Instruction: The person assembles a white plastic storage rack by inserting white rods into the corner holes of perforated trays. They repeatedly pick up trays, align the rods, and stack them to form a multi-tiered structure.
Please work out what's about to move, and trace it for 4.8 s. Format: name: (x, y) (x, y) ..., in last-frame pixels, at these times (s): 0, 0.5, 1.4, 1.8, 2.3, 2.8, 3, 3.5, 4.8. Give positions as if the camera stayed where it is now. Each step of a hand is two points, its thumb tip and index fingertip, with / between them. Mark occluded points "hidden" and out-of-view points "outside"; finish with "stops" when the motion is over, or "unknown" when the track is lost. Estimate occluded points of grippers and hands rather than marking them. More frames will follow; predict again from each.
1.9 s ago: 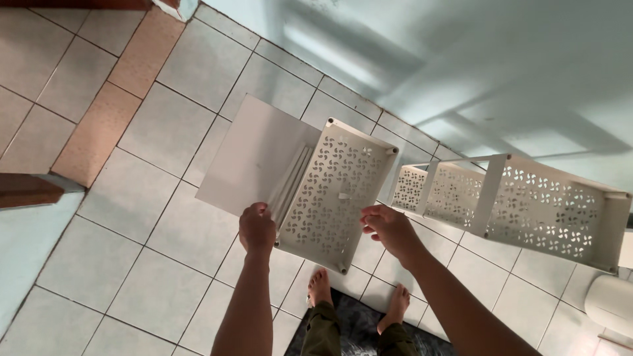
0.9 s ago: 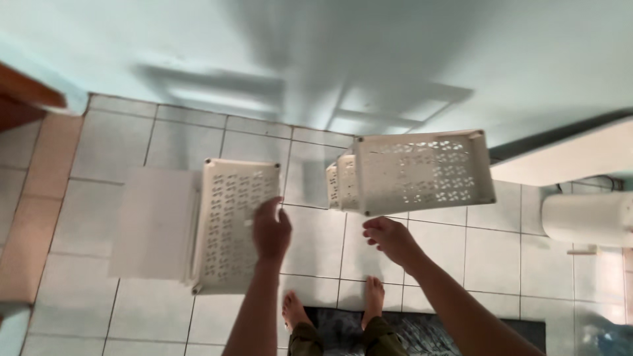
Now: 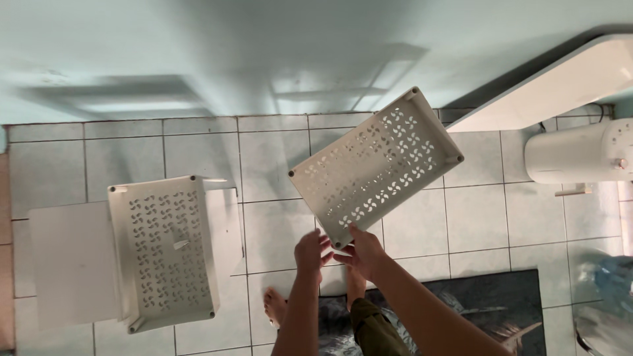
white perforated tray: (376, 166) (374, 166) (325, 124) (327, 123) (332, 120) (337, 126) (346, 132) (330, 135) (353, 142)
white tiered storage rack: hidden hidden (281, 159) (279, 182) (279, 170) (284, 168) (287, 174) (272, 170) (273, 195)
left hand: (317, 229)/(326, 231) (337, 223)/(342, 223) (303, 208)/(301, 206) (301, 214)/(300, 212) (304, 219)/(306, 213) (311, 225)/(315, 217) (320, 227)/(323, 222) (292, 214)/(300, 207) (287, 199)/(290, 192)
right hand: (352, 224)/(339, 231) (347, 236)/(341, 231) (362, 202)/(353, 212) (331, 190)/(322, 197) (336, 204)/(326, 203) (332, 208)/(328, 206) (343, 212)/(339, 207) (371, 216)/(367, 213) (294, 208)/(299, 181)

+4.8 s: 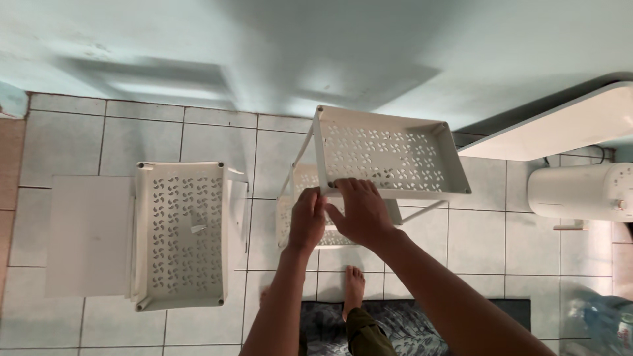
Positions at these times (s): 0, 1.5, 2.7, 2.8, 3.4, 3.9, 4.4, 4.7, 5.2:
white perforated tray: (391, 153) (386, 157) (358, 179) (354, 181) (338, 187) (314, 157) (297, 161) (328, 130) (358, 118)
white tiered storage rack: (307, 193) (335, 232) (304, 180) (301, 177) hidden hidden (298, 224) (360, 203) (397, 194)
left hand: (320, 198)/(322, 192) (326, 184)/(328, 183) (304, 247)/(323, 229) (321, 232)/(330, 220) (295, 202)/(299, 176) (348, 143)/(344, 124) (357, 178)/(359, 173) (364, 166)/(370, 160) (405, 153)/(395, 150)
right hand: (330, 206)/(336, 183) (377, 226)/(376, 217) (333, 270)/(325, 261) (345, 274)/(332, 265) (374, 222)/(395, 198) (334, 216)/(344, 189) (381, 194)/(382, 178) (389, 168)/(383, 172) (398, 159)/(389, 161)

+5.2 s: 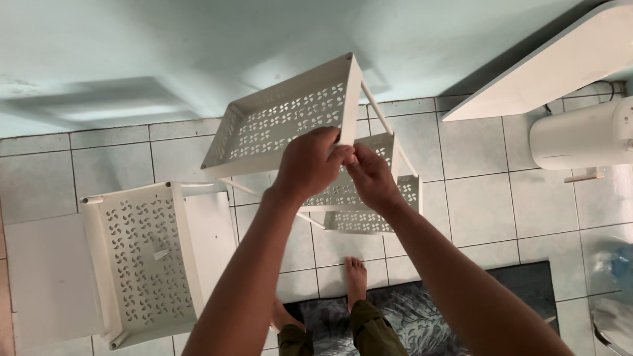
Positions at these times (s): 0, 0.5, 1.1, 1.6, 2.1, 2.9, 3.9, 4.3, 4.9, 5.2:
white perforated tray: (287, 119) (311, 86) (282, 94) (301, 143) (276, 171) (122, 287) (133, 275) (147, 264) (136, 262) (136, 262)
white tiered storage rack: (356, 193) (324, 214) (324, 175) (260, 203) (260, 203) (260, 203) (260, 203) (260, 203) (260, 203) (269, 190)
white rod: (240, 187) (240, 187) (240, 187) (240, 187) (240, 187) (240, 187) (240, 187) (240, 187) (240, 187) (209, 234)
left hand: (349, 149)/(338, 147) (334, 87)/(325, 90) (334, 119)/(323, 112) (331, 205)/(329, 196) (285, 277)/(291, 270) outside outside/(142, 351) outside/(133, 348) (211, 255)/(202, 233) (219, 227)/(215, 212)
right hand: (347, 156)/(341, 158) (351, 165)/(360, 185) (372, 186)/(364, 195) (372, 233)/(361, 213) (416, 155)/(397, 161) (226, 319)/(229, 289) (231, 303)/(238, 285) (221, 305)/(237, 289) (253, 224)/(246, 231) (253, 207)/(242, 215)

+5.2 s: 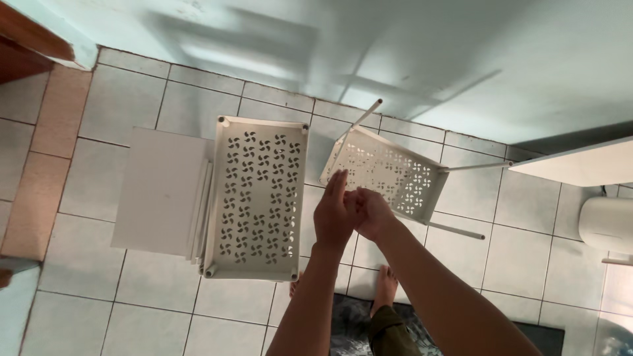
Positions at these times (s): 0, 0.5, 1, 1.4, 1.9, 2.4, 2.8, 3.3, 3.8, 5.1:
white tiered storage rack: (388, 176) (403, 188) (391, 192) (391, 193) (374, 198) (377, 194) (392, 195) (392, 195) (392, 195) (375, 191)
white rod: (348, 195) (362, 221) (377, 222) (392, 224) (387, 203) (385, 191) (401, 141) (258, 123) (204, 208) (196, 209)
white rod: (366, 115) (366, 115) (366, 115) (366, 115) (366, 115) (366, 115) (366, 115) (366, 115) (366, 115) (349, 153)
left hand: (348, 193)/(346, 178) (344, 223)/(346, 217) (361, 205)/(352, 203) (349, 203)/(346, 205) (335, 222)/(331, 213) (336, 210)/(317, 208) (365, 165)/(365, 175) (245, 182)/(245, 177) (186, 244)/(187, 240) (353, 207)/(354, 197)
right hand: (359, 188)/(349, 191) (369, 229)/(367, 231) (392, 234)/(389, 244) (419, 253)/(424, 249) (409, 241)/(404, 243) (386, 223)/(382, 228) (384, 182)/(379, 179) (296, 196)/(293, 190) (285, 211)/(286, 209) (353, 155)/(354, 144)

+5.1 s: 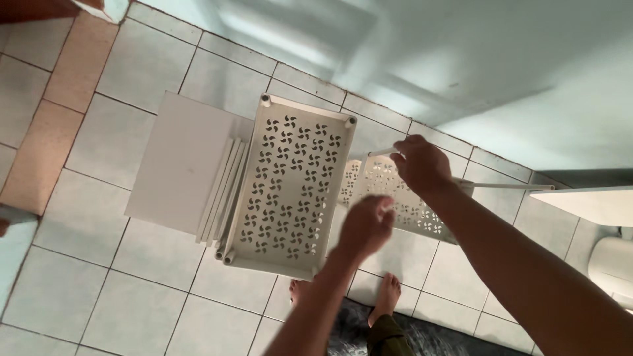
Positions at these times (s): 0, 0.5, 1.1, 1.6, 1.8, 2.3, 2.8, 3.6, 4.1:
white tiered storage rack: (404, 196) (402, 202) (414, 219) (402, 217) (402, 212) (393, 212) (421, 215) stops
white rod: (386, 152) (405, 172) (409, 215) (421, 177) (430, 168) (430, 146) (418, 135) (216, 155) (230, 180)
left hand: (388, 210)/(388, 199) (379, 217)/(360, 194) (384, 208)/(383, 192) (367, 200)/(365, 185) (366, 194)/(364, 180) (357, 193)/(348, 184) (399, 135)/(410, 143) (211, 181)/(209, 176) (218, 199)/(215, 192)
right hand: (392, 155)/(394, 145) (428, 181)/(431, 186) (435, 236)/(432, 230) (442, 207)/(433, 219) (431, 202)/(418, 200) (420, 187)/(410, 181) (411, 180)/(404, 176) (355, 183)/(346, 186) (332, 184)/(322, 186)

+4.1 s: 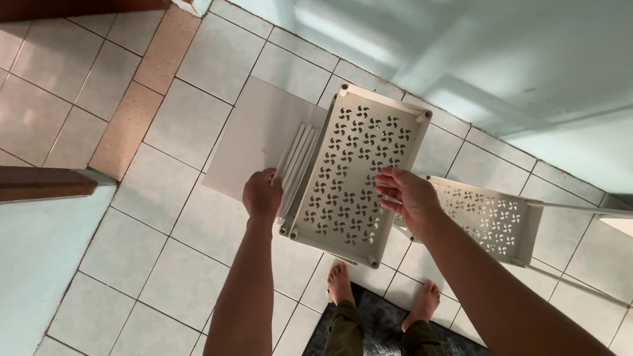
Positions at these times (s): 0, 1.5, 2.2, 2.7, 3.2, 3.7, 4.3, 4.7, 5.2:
white tiered storage rack: (480, 220) (480, 220) (468, 207) (471, 201) (441, 201) (484, 208) stops
white rod: (584, 209) (584, 209) (572, 196) (578, 201) (609, 186) (596, 147) (548, 129) (310, 109) (283, 152)
left hand: (278, 177)/(275, 170) (561, 183)/(550, 183) (510, 215)/(508, 188) (510, 217)/(514, 187) (504, 214)/(501, 187) (590, 151)/(582, 141) (544, 151)/(538, 142) (298, 131)/(295, 121) (272, 168)/(271, 160)
right hand: (394, 171)/(381, 173) (609, 209)/(594, 204) (572, 201)/(571, 195) (581, 211)/(583, 207) (617, 187)/(623, 184) (610, 204)/(609, 204) (529, 185)/(521, 184) (474, 176)/(466, 180) (453, 179)/(445, 181)

